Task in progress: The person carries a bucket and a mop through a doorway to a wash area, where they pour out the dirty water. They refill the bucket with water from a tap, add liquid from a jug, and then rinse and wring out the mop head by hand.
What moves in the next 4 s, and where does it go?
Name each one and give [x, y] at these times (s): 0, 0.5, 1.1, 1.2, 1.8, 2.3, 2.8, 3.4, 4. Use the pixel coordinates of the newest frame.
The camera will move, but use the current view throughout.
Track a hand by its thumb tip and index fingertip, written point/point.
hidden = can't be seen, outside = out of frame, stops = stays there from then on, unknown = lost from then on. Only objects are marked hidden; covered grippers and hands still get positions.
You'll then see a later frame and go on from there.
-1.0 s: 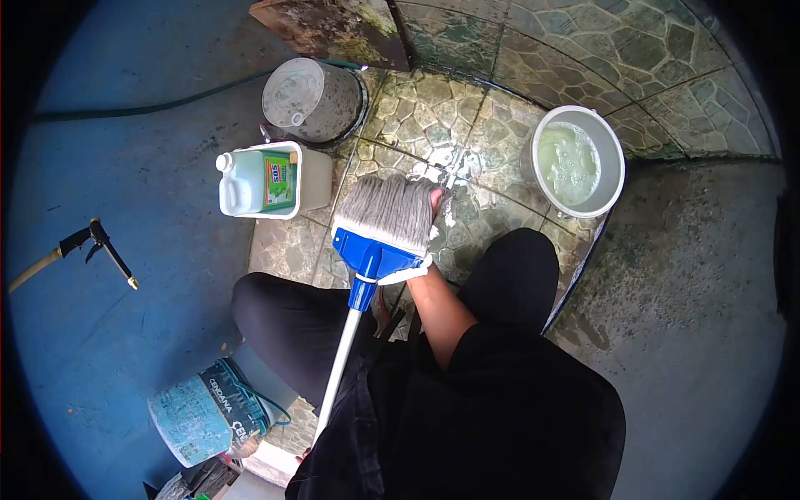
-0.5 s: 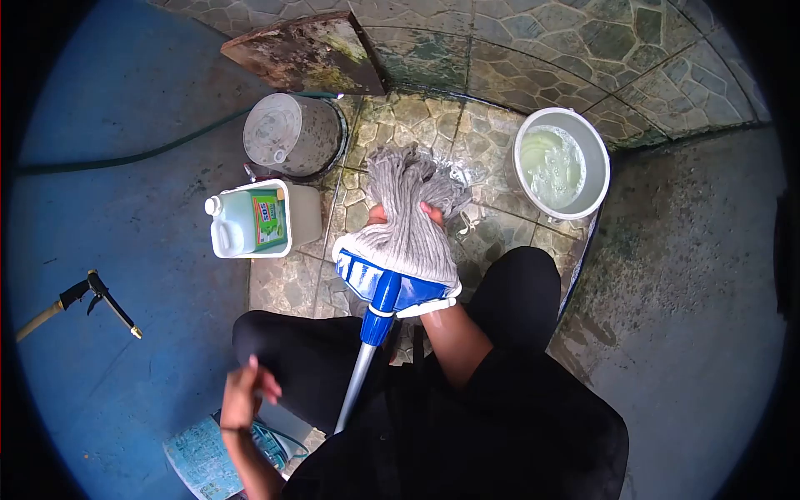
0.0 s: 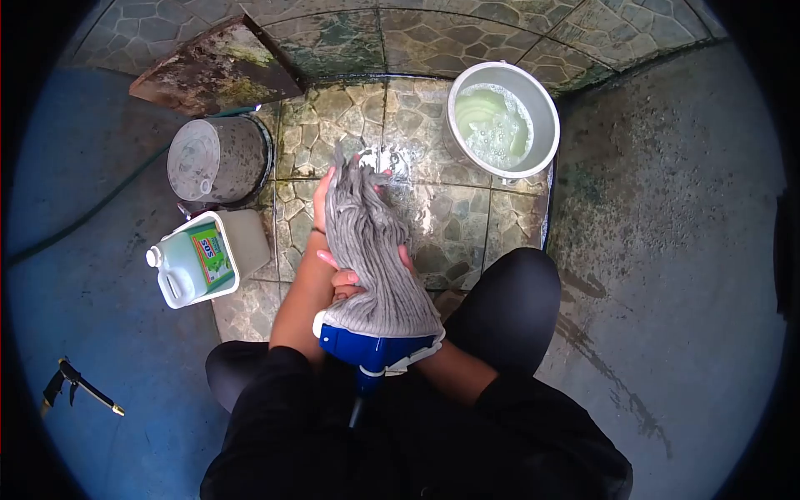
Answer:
grey string mop with blue clamp: [378, 327] [356, 323] [354, 327] [352, 333] [359, 350] [361, 322] [362, 358] [351, 351] [357, 335]
left hand: [332, 182]/[372, 187] [359, 190]/[342, 180] [335, 150]/[344, 162] [316, 162]/[350, 172] [348, 154]/[348, 155] [355, 188]/[336, 177] [355, 175]/[381, 174] [379, 174]/[355, 173] [366, 179]/[362, 186]
right hand: [405, 242]/[329, 259] [333, 271]/[334, 272] [365, 227]/[332, 242] [366, 232]/[326, 243] [334, 279]/[313, 279] [328, 262]/[335, 275] [342, 250]/[313, 251] [336, 247]/[338, 241] [354, 241]/[355, 241]

